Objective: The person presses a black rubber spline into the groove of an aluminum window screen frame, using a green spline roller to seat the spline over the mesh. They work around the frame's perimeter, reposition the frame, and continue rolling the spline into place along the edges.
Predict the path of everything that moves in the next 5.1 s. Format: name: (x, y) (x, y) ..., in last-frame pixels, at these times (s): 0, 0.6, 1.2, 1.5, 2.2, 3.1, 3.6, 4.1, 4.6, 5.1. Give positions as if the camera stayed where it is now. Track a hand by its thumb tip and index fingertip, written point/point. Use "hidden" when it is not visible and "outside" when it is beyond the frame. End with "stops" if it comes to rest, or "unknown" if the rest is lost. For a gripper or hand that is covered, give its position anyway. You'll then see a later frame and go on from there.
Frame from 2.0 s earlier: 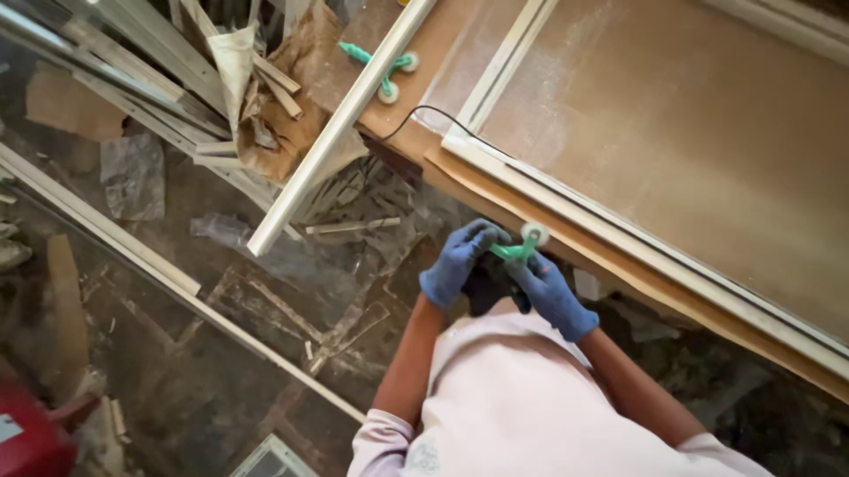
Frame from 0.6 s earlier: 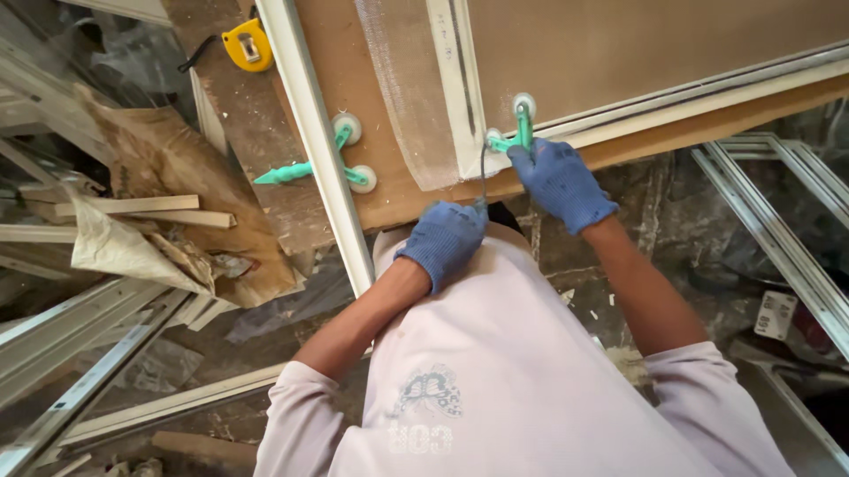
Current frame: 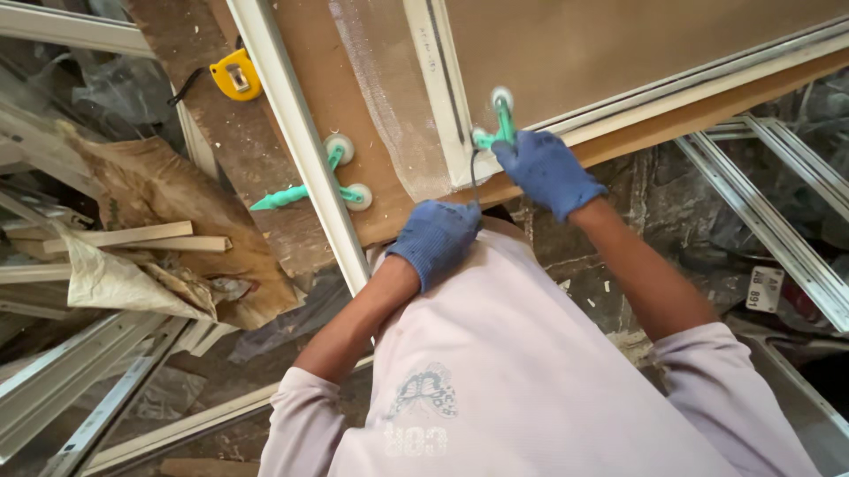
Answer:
green two-wheel spline roller: (501, 135) (509, 140) (503, 135) (502, 126) (567, 124) (605, 156) (702, 112) (680, 177) (627, 171) (539, 146)
black rubber spline cord: (474, 170) (470, 179) (459, 177) (460, 172) (468, 169) (476, 180) (494, 160) (519, 132) (463, 146) (469, 88)
left hand: (469, 227)/(469, 215) (456, 223)/(446, 219) (471, 219)/(468, 223) (473, 215)/(471, 220) (458, 216)/(447, 199) (421, 216)/(432, 212) unknown
right hand: (506, 158)/(505, 150) (514, 160)/(512, 156) (514, 159)/(512, 151) (510, 148)/(509, 142) (565, 136)/(567, 159) (597, 173)/(583, 160) (688, 123)/(675, 122) (669, 189)/(664, 172) (626, 184)/(627, 158) (551, 154)/(543, 136)

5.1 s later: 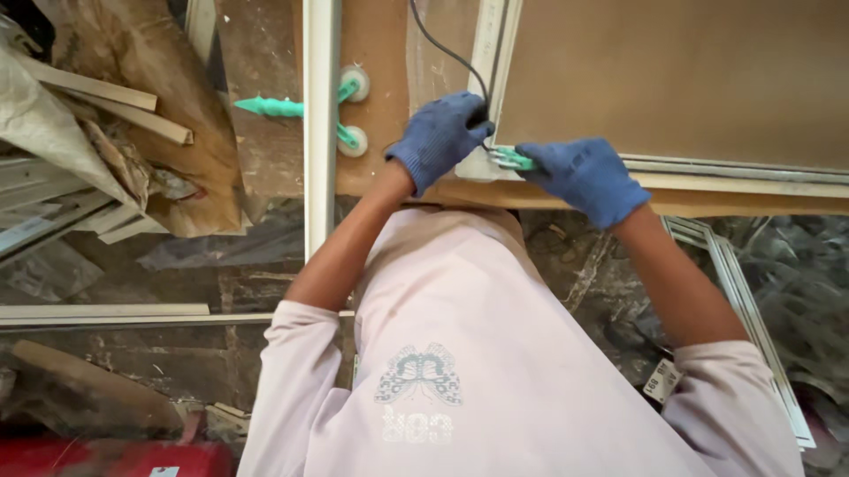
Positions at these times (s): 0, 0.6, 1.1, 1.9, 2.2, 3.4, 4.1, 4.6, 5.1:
green two-wheel spline roller: (515, 160) (503, 178) (515, 189) (495, 175) (490, 170) (504, 176) (494, 158) (500, 145) (528, 179)
black rubber spline cord: (471, 70) (468, 47) (499, 36) (477, 18) (467, 4) outside outside outside (479, 80)
left hand: (487, 124)/(475, 117) (488, 125)/(482, 116) (511, 125)/(505, 116) (502, 116)/(495, 111) (504, 114)/(496, 109) (493, 89)/(487, 83) (513, 78)/(509, 67) (522, 72)/(518, 59) (456, 95)/(448, 92)
right hand: (523, 172)/(522, 152) (523, 185)/(526, 175) (502, 192)/(509, 198) (485, 195)/(490, 190) (483, 190)/(493, 188) (493, 182)/(502, 185) (488, 180)/(490, 168) (493, 166)/(496, 148) (514, 184)/(521, 183)

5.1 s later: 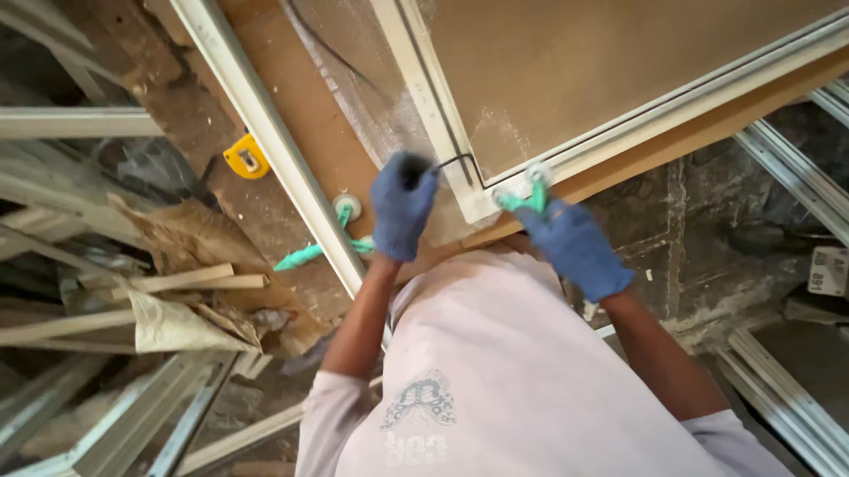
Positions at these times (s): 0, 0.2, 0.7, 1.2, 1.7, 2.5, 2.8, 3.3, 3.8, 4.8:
green two-wheel spline roller: (532, 200) (527, 156) (510, 141) (521, 146) (527, 163) (518, 189) (553, 133) (510, 145) (501, 139) (483, 110)
black rubber spline cord: (438, 164) (413, 195) (395, 88) (395, 88) (395, 88) (395, 88) (398, 117) (414, 147) (408, 144) (398, 141)
left hand: (432, 169)/(424, 169) (378, 207)/(370, 208) (485, 220)/(484, 196) (485, 227)/(481, 220) (494, 232)/(483, 197) (475, 150)/(458, 155) (473, 144)/(462, 151) (487, 237)/(483, 226) (487, 236)/(488, 217) (482, 226)/(484, 210)
right hand: (520, 214)/(529, 205) (513, 166)/(527, 181) (512, 159)/(499, 151) (504, 154)/(522, 168) (513, 175)/(526, 185) (523, 206)/(506, 191) (535, 144)/(544, 153) (516, 160)/(508, 154) (504, 158)/(493, 146) (474, 129)/(473, 122)

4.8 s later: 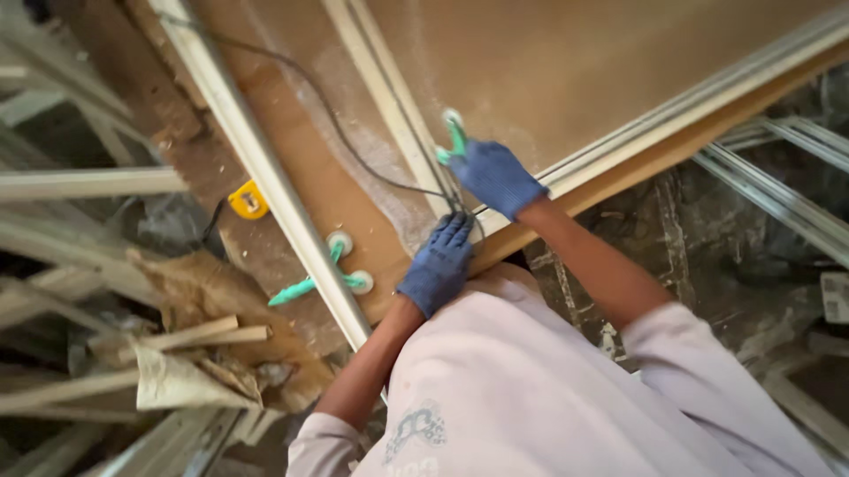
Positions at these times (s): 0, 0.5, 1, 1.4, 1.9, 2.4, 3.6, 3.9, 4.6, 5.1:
green two-wheel spline roller: (455, 148) (510, 169) (480, 213) (468, 193) (464, 179) (472, 196) (552, 210) (533, 193) (466, 140) (456, 133)
black rubber spline cord: (378, 176) (346, 153) (412, 55) (411, 52) (405, 35) (394, 21) (392, 101) (392, 101) (368, 147) (352, 79)
left hand: (467, 256)/(468, 241) (389, 162)/(408, 163) (435, 59)/(417, 64) (429, 56)/(414, 59) (429, 50)/(412, 53) (430, 50)/(412, 52) (470, 246)/(465, 241) (460, 203)/(437, 169) (336, 169)/(292, 160) (396, 129)/(353, 97)
right hand: (448, 165)/(447, 160) (494, 180)/(507, 196) (486, 230)/(480, 215) (481, 214)/(470, 196) (467, 198)/(463, 185) (475, 212)/(470, 199) (534, 212)/(538, 220) (516, 199)/(520, 203) (465, 153)/(470, 147) (458, 149)/(456, 141)

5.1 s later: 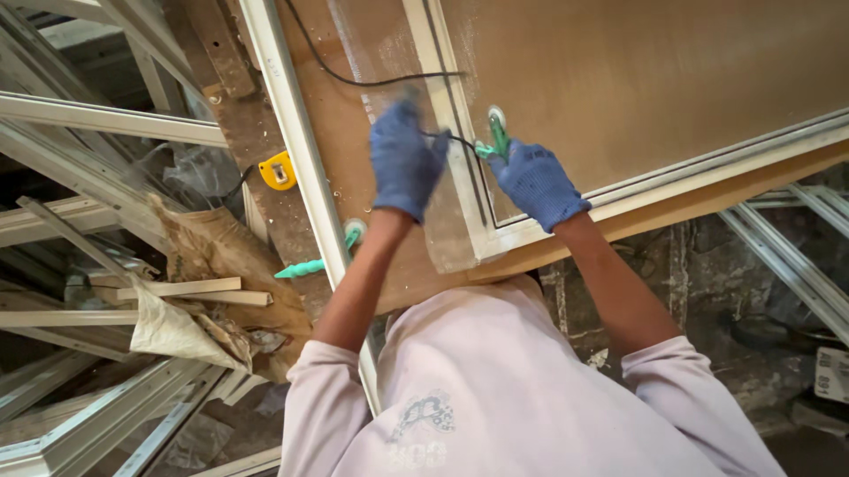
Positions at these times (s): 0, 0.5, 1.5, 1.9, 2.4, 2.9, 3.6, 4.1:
green two-wheel spline roller: (497, 147) (499, 145) outside outside (523, 178) (494, 214) (470, 222) (459, 229)
black rubber spline cord: (411, 77) (353, 131) (353, 131) (353, 131) (353, 131) (391, 140) (384, 145) (454, 5)
left hand: (440, 132)/(404, 92) (433, 187)/(433, 186) (508, 245)/(494, 199) (510, 245)/(495, 196) (380, 145)/(392, 161) (357, 122)/(355, 151) (336, 113)/(331, 128) outside
right hand: (496, 164)/(495, 155) (501, 163)/(494, 154) outside outside (510, 187)/(510, 178) (491, 222)/(510, 224) (471, 233)/(480, 208) (460, 238)/(474, 210)

